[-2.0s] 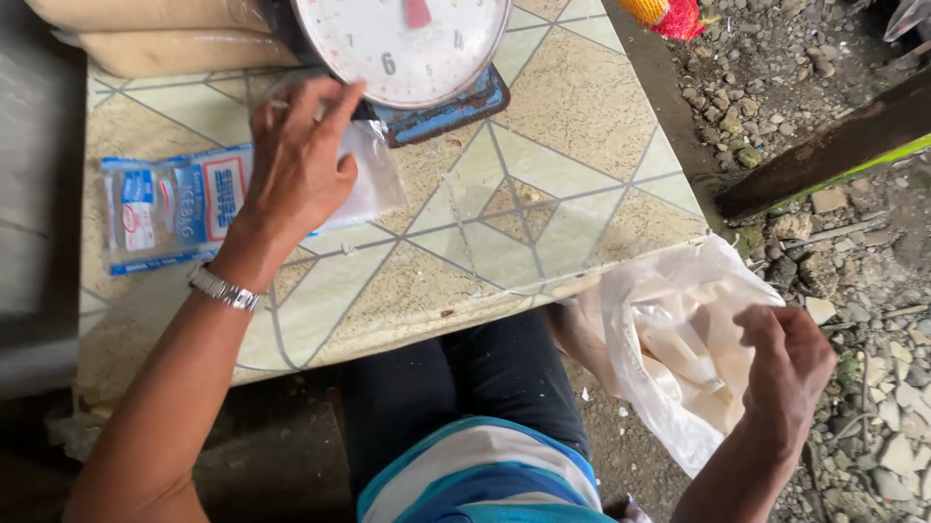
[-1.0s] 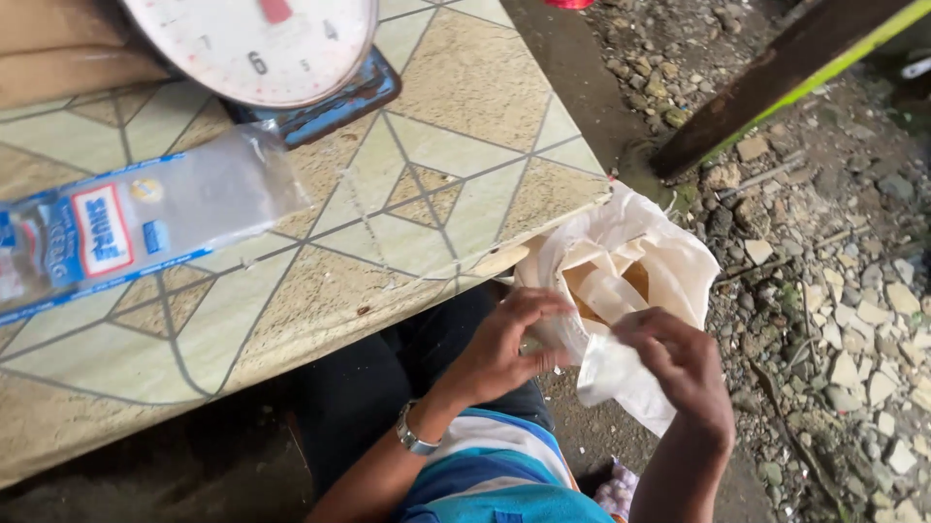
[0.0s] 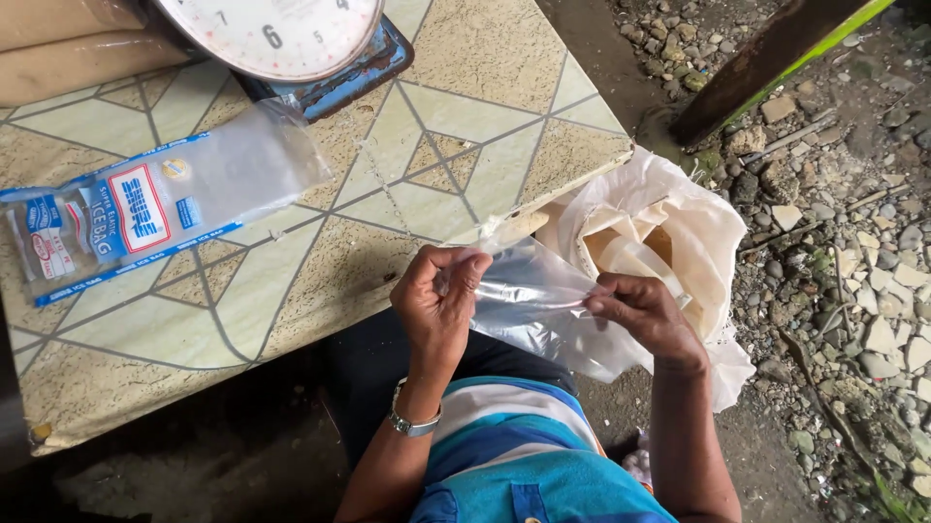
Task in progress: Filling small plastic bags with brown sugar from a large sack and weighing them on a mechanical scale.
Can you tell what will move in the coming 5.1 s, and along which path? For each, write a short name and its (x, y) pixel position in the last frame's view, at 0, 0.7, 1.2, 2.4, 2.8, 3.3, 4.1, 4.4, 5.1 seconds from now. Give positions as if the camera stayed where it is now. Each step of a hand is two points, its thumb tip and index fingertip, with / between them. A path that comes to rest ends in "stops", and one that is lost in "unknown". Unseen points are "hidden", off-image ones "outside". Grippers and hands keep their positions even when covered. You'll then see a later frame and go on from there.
small clear plastic bag: (531, 298) (603, 281) (579, 304) (610, 294) (646, 272) (674, 257) (702, 258) (657, 248) (774, 227)
left hand: (484, 257)/(473, 254) (464, 145)/(418, 66) (604, 367)/(568, 246) (589, 274)/(581, 258) (630, 279)/(626, 257) (637, 237)/(633, 249) (679, 263)/(661, 248) (635, 218)/(623, 216) (767, 222)/(786, 236)
right hand: (588, 309)/(584, 306) (658, 262)/(656, 275) (611, 280)/(611, 303) (646, 287)/(656, 311) (679, 292)/(680, 306) (724, 270)/(738, 238) (752, 255)/(771, 219) (695, 266)/(686, 267) (795, 255)/(786, 260)

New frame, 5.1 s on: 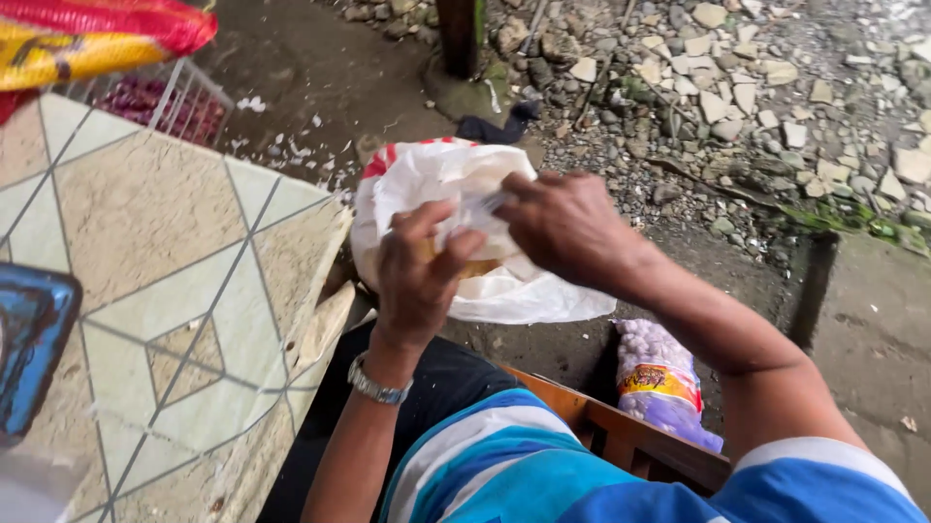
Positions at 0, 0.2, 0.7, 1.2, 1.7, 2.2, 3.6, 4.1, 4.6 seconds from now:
small clear plastic bag: (477, 218) (486, 232) (474, 281) (459, 275) (470, 320) (464, 328) (451, 256) stops
white plastic scoop: (480, 242) (477, 243) (470, 245) (472, 237) (478, 246) (441, 251) (515, 234) (525, 229) (520, 226)
left hand: (464, 225)/(480, 233) (466, 221)/(479, 234) (478, 286)/(485, 286) (431, 272)/(441, 260) (455, 319)/(461, 312) (446, 328)/(455, 319) (448, 255)/(451, 244) (457, 263)/(459, 245) (450, 255)/(453, 235)
right hand: (517, 220)/(516, 227) (534, 244)/(529, 247) (468, 238)/(452, 240) (449, 241)/(456, 235) (462, 250)/(468, 244) (418, 266)/(416, 258) (519, 249)/(514, 242) (491, 248)/(495, 242) (478, 250)/(490, 241)

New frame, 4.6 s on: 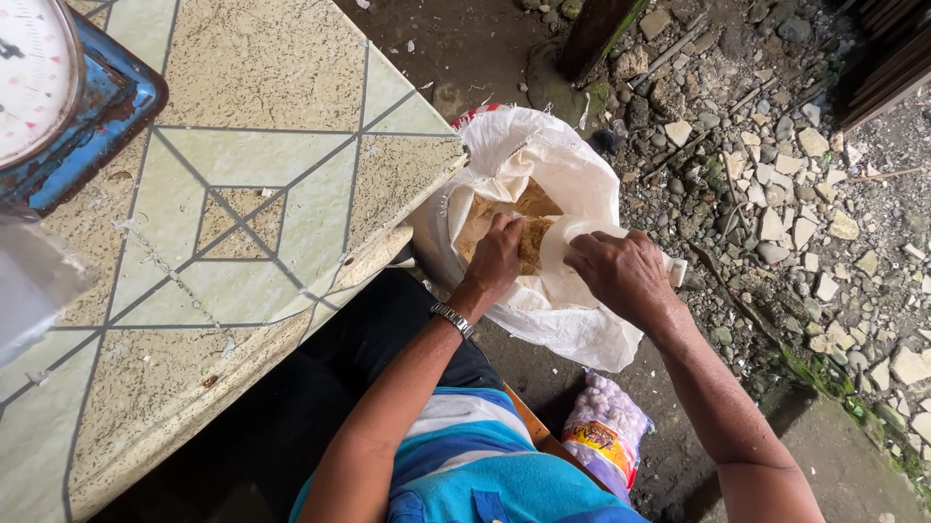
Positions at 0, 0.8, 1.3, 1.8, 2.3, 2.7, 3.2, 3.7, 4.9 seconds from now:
small clear plastic bag: (514, 240) (513, 240) (514, 239) (493, 247) (496, 243) (488, 242) (494, 249) (500, 242) (505, 240)
white plastic scoop: (589, 250) (588, 246) (588, 245) (530, 225) (535, 207) (513, 216) (555, 229) (573, 250) (578, 247)
left hand: (512, 244)/(525, 227) (508, 244)/(520, 226) (509, 256)/(518, 225) (493, 270)/(501, 241) (490, 266)/(498, 232) (483, 264)/(488, 228) (488, 267)/(495, 241) (500, 251)/(507, 226) (503, 249)/(512, 220)
right hand: (567, 259)/(579, 255) (572, 255)/(581, 251) (572, 254)/(585, 253) (526, 229)/(540, 229) (521, 196)/(526, 200) (511, 217)/(516, 214) (579, 251)/(576, 244) (569, 275)/(571, 267) (560, 275)/(568, 268)

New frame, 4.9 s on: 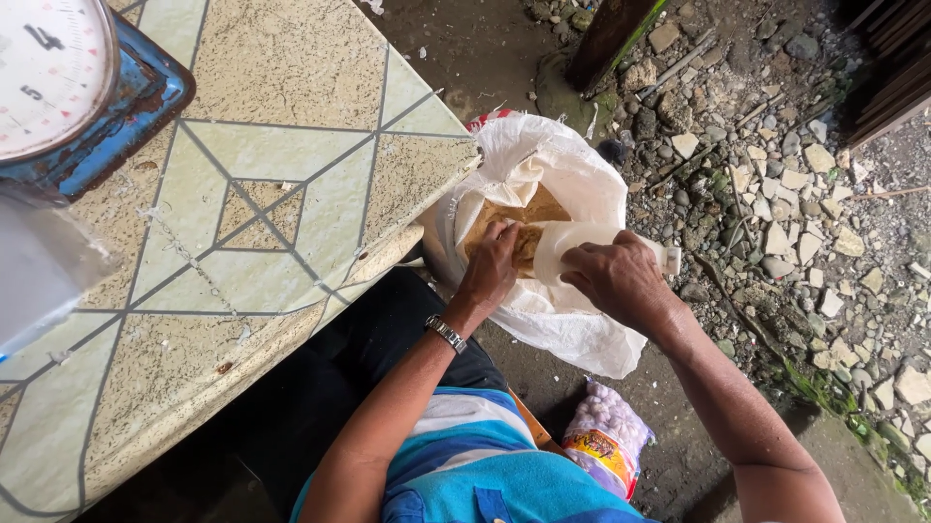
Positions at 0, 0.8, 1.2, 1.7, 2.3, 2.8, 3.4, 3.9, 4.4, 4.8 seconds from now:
small clear plastic bag: (512, 244) (512, 241) (513, 240) (510, 244) (487, 240) (488, 240) (504, 240) (513, 247) (521, 251) (524, 258)
white plastic scoop: (585, 251) (584, 248) (587, 245) (602, 234) (537, 225) (536, 233) (573, 258) stops
left hand: (510, 252)/(519, 225) (511, 260)/(520, 224) (511, 259)/(519, 222) (507, 265)/(512, 224) (477, 262)/(482, 218) (479, 263)/(481, 219) (498, 264)/(504, 221) (513, 264)/(523, 224) (517, 268)/(529, 232) (522, 268)/(534, 237)
right hand: (566, 279)/(574, 272) (566, 267)/(578, 266) (571, 263)/(585, 260) (601, 248)/(616, 250) (517, 235)/(529, 236) (533, 237)/(538, 234) (606, 283)/(602, 270) (565, 284)/(568, 273) (562, 268)/(574, 264) (557, 269)/(567, 264)

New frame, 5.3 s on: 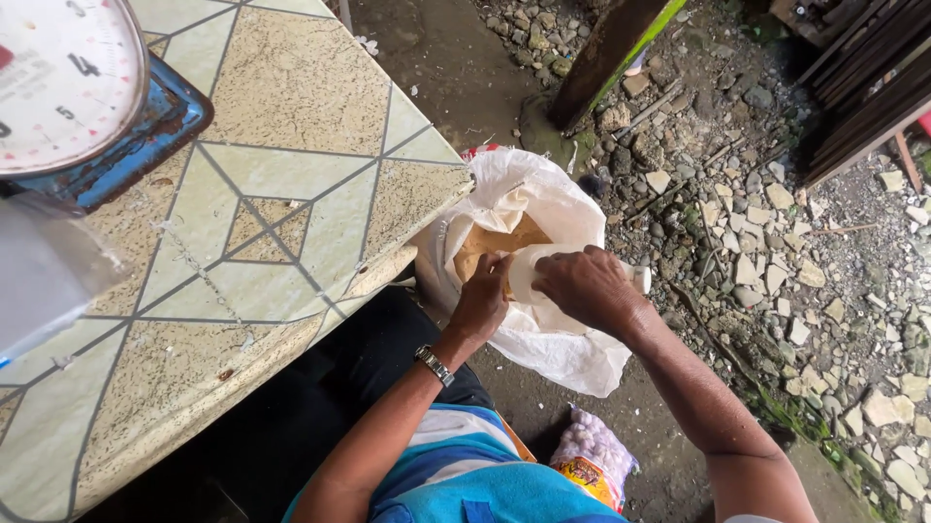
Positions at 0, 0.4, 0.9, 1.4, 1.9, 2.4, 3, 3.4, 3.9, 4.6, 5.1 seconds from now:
small clear plastic bag: (502, 273) (496, 272) (496, 270) (483, 271) (476, 276) (479, 272) (488, 267) (488, 267) (497, 268) (500, 273) (491, 269)
white plastic scoop: (553, 272) (553, 269) (555, 269) (534, 250) (497, 243) (526, 257) (547, 271) (546, 272) (549, 271) (554, 270) (564, 261)
left hand: (504, 289)/(513, 255) (497, 289)/(501, 250) (497, 289)/(502, 248) (475, 296)/(481, 254) (470, 299)/(475, 256) (471, 295)/(476, 254) (485, 287)/(491, 247) (487, 286)/(491, 247) (497, 287)/(505, 251) (496, 289)/(505, 255) (490, 292)/(493, 253)
right hand: (538, 288)/(546, 280) (537, 282)/(547, 279) (542, 281)/(552, 278) (537, 262)/(545, 259) (477, 237)/(481, 233) (541, 266)/(536, 264) (577, 284)/(565, 276) (565, 285)/(558, 280) (540, 287)/(545, 282) (541, 274)/(551, 275) (575, 265)/(584, 267)

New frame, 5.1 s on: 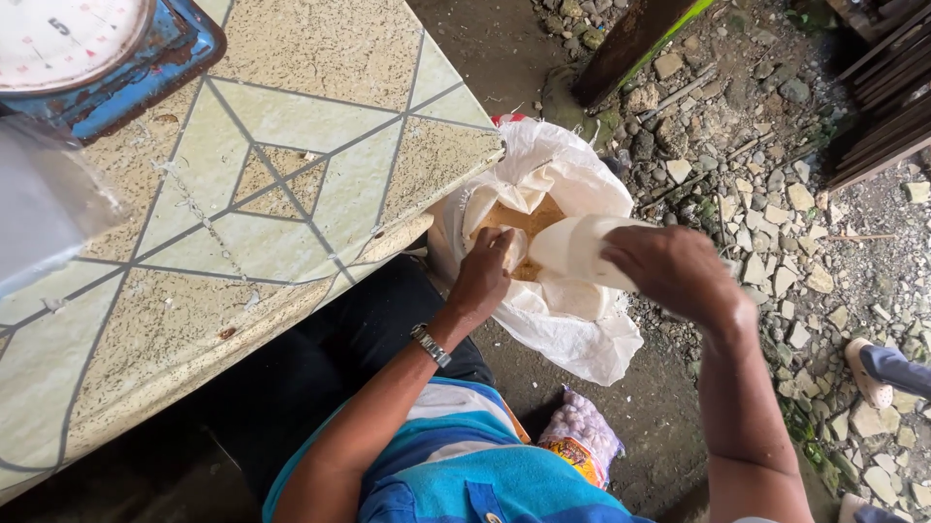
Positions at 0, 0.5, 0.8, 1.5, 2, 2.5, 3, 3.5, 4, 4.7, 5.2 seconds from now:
small clear plastic bag: (511, 248) (489, 262) (489, 265) (493, 255) (499, 250) (510, 253) (515, 256) (514, 254) (500, 256) (483, 266) (488, 257)
white plastic scoop: (594, 248) (538, 224) (514, 219) (555, 240) (583, 267) (579, 265) (581, 270) (591, 265) (593, 246) (503, 216) (547, 247)
left hand: (506, 273)/(514, 232) (480, 288)/(492, 245) (480, 289)/(493, 248) (485, 280)/(492, 238) (494, 276)/(502, 234) (509, 274)/(518, 236) (510, 273)/(523, 238) (512, 273)/(521, 234) (490, 281)/(499, 239) (480, 288)/(487, 246) (478, 279)/(485, 237)
right hand: (606, 254)/(614, 256) (528, 226)/(538, 231) (508, 207)/(504, 223) (578, 258)/(574, 255) (625, 287)/(616, 274) (571, 292)/(572, 281) (567, 291)/(569, 280) (584, 286)/(586, 276) (615, 273)/(611, 262) (487, 212)/(489, 217) (568, 259)/(563, 252)

